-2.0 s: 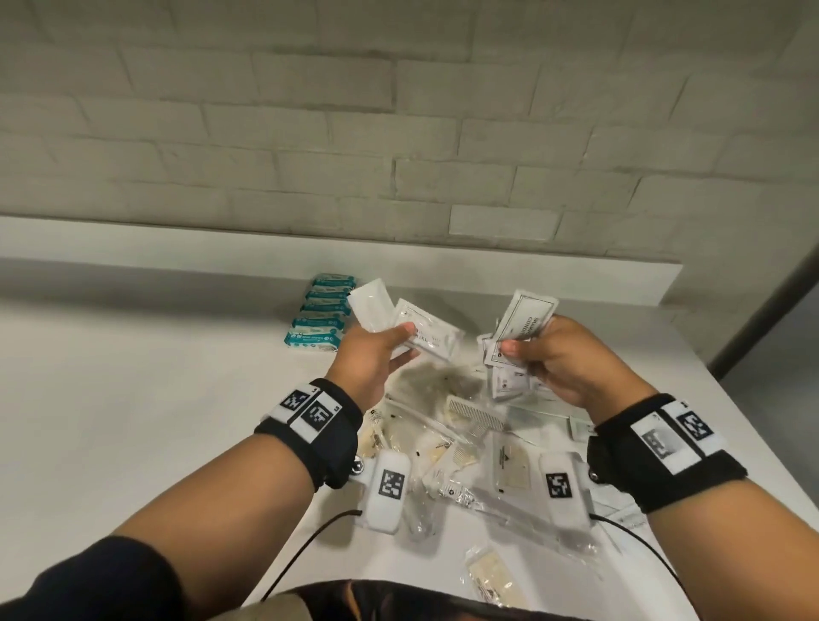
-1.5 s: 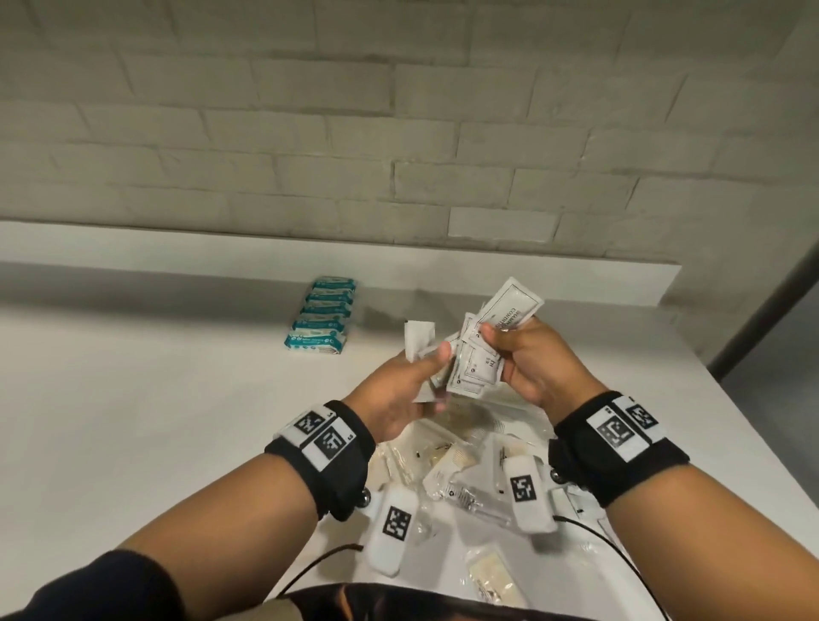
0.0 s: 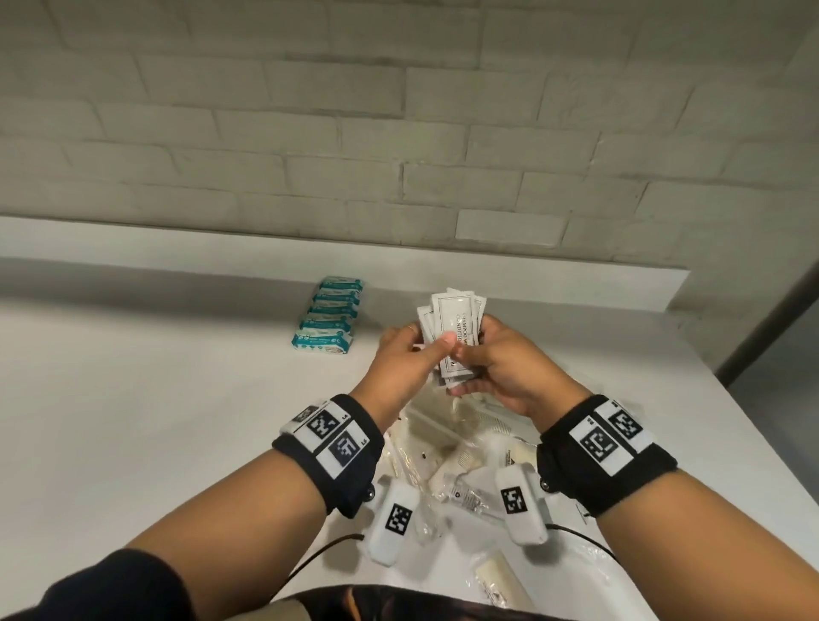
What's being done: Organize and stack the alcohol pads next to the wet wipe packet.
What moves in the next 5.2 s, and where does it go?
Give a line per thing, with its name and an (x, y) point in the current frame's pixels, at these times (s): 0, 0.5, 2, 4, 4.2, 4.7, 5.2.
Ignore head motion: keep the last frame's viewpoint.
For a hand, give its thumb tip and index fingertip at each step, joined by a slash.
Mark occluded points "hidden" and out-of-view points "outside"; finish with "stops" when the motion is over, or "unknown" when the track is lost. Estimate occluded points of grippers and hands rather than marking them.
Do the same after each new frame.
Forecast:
stack of printed alcohol pads: (453, 333) (424, 358) (411, 304) (412, 293) stops
left hand: (457, 321)/(454, 323) (420, 289)/(462, 325) (399, 287)/(399, 281) (392, 264)/(394, 276) (415, 291)/(415, 297) (387, 410)/(378, 410) (417, 448)/(416, 441)
right hand: (446, 348)/(444, 323) (419, 425)/(424, 282) (421, 308)/(419, 307) (445, 300)/(446, 301) (474, 330)/(473, 328) (505, 440)/(496, 427) (599, 458)/(585, 445)

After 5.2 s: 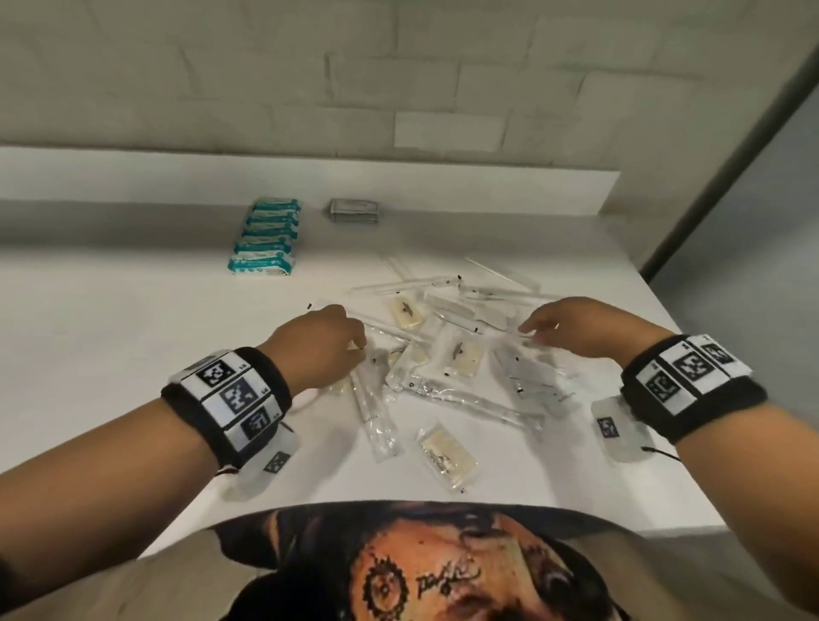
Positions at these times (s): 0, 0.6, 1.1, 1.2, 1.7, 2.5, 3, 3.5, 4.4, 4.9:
bunch of plain white sachets: hidden (570, 391) (563, 392) (558, 368) (539, 328) (538, 294) (449, 274) (369, 274) (333, 263) (323, 284)
left hand: (363, 348)/(364, 344) (507, 355)/(539, 328) (521, 379)/(513, 353) (519, 359)/(509, 342) (482, 310)/(473, 283) (499, 279)/(487, 285) (460, 276)/(468, 260) (388, 287)/(393, 258) (352, 283)/(350, 280) (321, 295)/(340, 280)
right hand: (530, 339)/(518, 332) (561, 353)/(567, 339) (580, 400)/(572, 387) (579, 384)/(571, 368) (563, 356)/(538, 315) (545, 306)/(543, 291) (477, 269)/(492, 278) (433, 249)/(421, 217) (398, 246)/(401, 246) (378, 295)/(383, 270)

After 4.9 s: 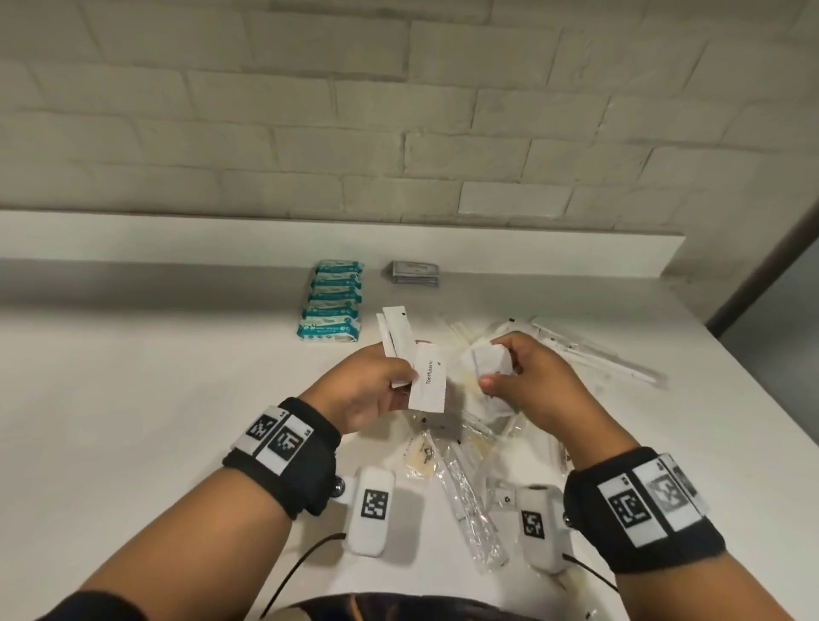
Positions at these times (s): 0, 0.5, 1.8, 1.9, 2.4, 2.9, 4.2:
bunch of plain white sachets: (416, 364) (432, 353) (496, 368) (503, 369) (457, 370) (415, 357) (421, 339)
left hand: (413, 375)/(433, 359) (449, 383)/(456, 371) (439, 358)/(427, 373) (431, 373)/(424, 376) (435, 359)/(431, 342) (440, 345)/(443, 346) (423, 309)/(416, 281)
right hand: (477, 378)/(481, 351) (451, 389)/(442, 356) (476, 375)/(477, 359) (486, 374)/(488, 356) (441, 378)/(444, 355) (412, 408)/(453, 300) (423, 332)/(422, 335)

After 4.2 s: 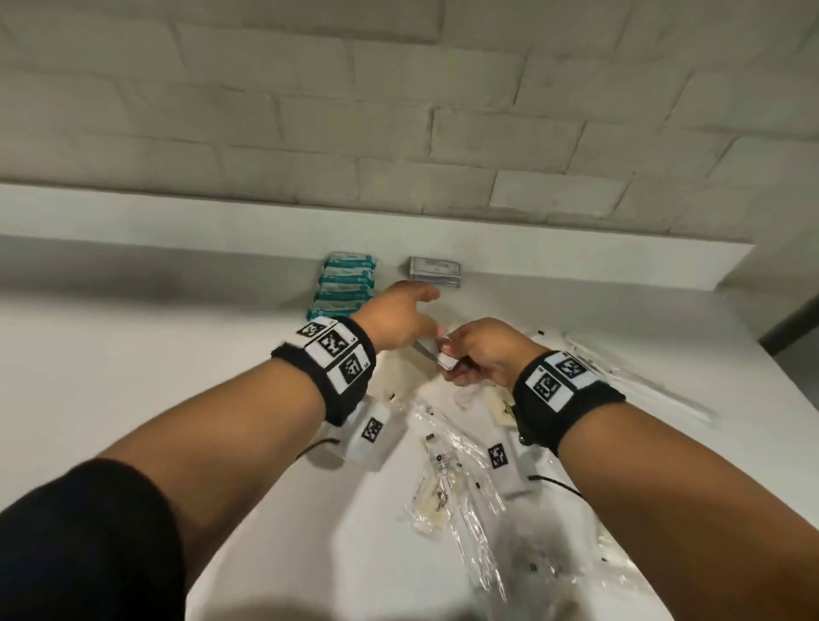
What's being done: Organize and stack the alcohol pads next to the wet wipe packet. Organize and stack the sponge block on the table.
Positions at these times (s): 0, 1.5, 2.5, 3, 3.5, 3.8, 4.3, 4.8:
bunch of plain white sachets: (439, 351) (456, 321) (432, 301) stops
long clear plastic packet: hidden (603, 607) (603, 607) (603, 607) (634, 535) (769, 619) stops
long clear plastic packet: (468, 519) (468, 519) (488, 483) (531, 521) (502, 482) (487, 478) (462, 449) (462, 449)
left hand: (444, 325)/(438, 289) (451, 331)/(445, 320) (460, 516)/(442, 503) (544, 473)/(548, 468) (535, 532)/(541, 493) (584, 559)/(564, 507) (564, 559)/(555, 495) (528, 502)/(508, 493)
right hand: (442, 350)/(440, 352) (482, 355)/(503, 357) (539, 437)/(552, 416) (648, 605)/(629, 593) (708, 532)/(694, 510) (680, 511)/(652, 483) (690, 540)/(644, 491) (724, 563)/(694, 522)

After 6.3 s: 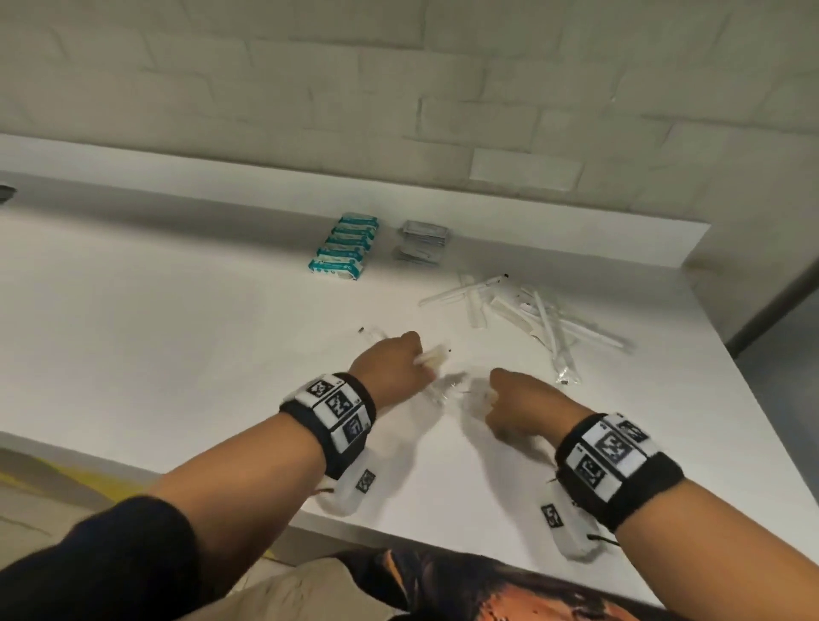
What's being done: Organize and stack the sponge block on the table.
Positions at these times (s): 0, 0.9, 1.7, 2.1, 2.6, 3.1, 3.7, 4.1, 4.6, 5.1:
wrapped beige sponge block: hidden (330, 248) (307, 256) (330, 273) (280, 378) stops
wrapped beige sponge block: hidden (284, 255) (258, 241) (250, 265) (232, 273) (251, 265) (243, 305) (268, 356) (271, 367) (271, 367)
wrapped beige sponge block: hidden (299, 259) (275, 245) (263, 262) (222, 266) (221, 252) (238, 271) (226, 278) (244, 274) (261, 296)
wrapped beige sponge block: hidden (305, 259) (281, 245) (267, 259) (225, 265) (226, 252) (242, 271) (224, 278) (242, 281) (237, 286)
wrapped beige sponge block: hidden (315, 261) (292, 248) (276, 261) (232, 266) (237, 255) (250, 272) (228, 277) (248, 285) (242, 286)
left hand: (428, 367)/(413, 361) (345, 269)/(359, 262) (316, 263)/(322, 241) (304, 265)/(305, 257) (268, 277)/(261, 259) (273, 268)/(269, 249) (283, 289)/(280, 265) (250, 288)/(266, 278) (278, 301)/(287, 288) (276, 306)/(268, 291)
right hand: (494, 419)/(492, 401) (357, 261)/(366, 263) (331, 269)/(343, 261) (356, 267)/(358, 272) (305, 279)/(304, 283) (305, 279)/(307, 280) (283, 292)/(286, 290) (296, 334)/(305, 337) (265, 275)/(272, 283) (280, 282)/(285, 281)

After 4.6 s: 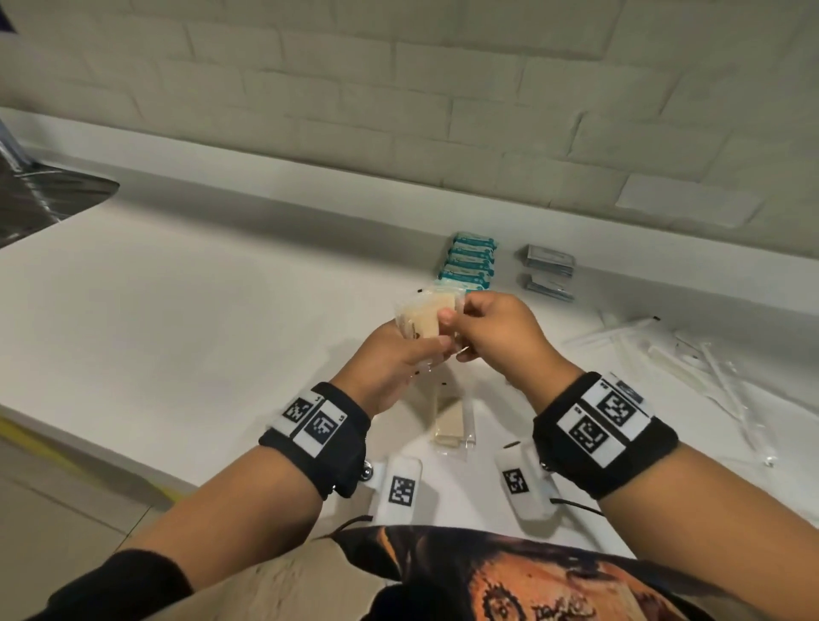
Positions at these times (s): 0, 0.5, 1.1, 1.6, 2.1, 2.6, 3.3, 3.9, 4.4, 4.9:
wrapped beige sponge block: (448, 435) (448, 435) (448, 435) (448, 435) (448, 435) (448, 435) (448, 435) (448, 435) (457, 437) (463, 371)
wrapped beige sponge block: (449, 417) (449, 417) (449, 417) (449, 417) (449, 417) (449, 417) (449, 417) (449, 417) (458, 432) (464, 372)
wrapped beige sponge block: (435, 314) (451, 341) (456, 412) (453, 415) (453, 415) (453, 415) (453, 415) (453, 415) (455, 420) (462, 367)
wrapped beige sponge block: (421, 319) (414, 324) (405, 339) (425, 325) (445, 323) (458, 348) (444, 402) (444, 402) (452, 412) (461, 365)
wrapped beige sponge block: (415, 320) (408, 321) (396, 333) (409, 325) (400, 318) (408, 327) (429, 342) (473, 348) (449, 400) (459, 363)
left hand: (452, 343)/(456, 326) (442, 347)/(438, 330) (413, 341)/(424, 323) (406, 292)/(451, 310) (433, 333)/(425, 319) (441, 340)/(438, 331) (424, 346)/(431, 336) (422, 342)/(431, 337) (442, 411)/(437, 418) (435, 392)/(434, 365)
right hand: (440, 312)/(442, 321) (451, 319)/(456, 319) (452, 381)/(455, 378) (424, 342)/(439, 329) (445, 336)/(463, 336) (462, 314)/(466, 321) (445, 326)/(450, 334) (481, 319)/(479, 326) (465, 390)/(483, 406) (462, 390)/(471, 375)

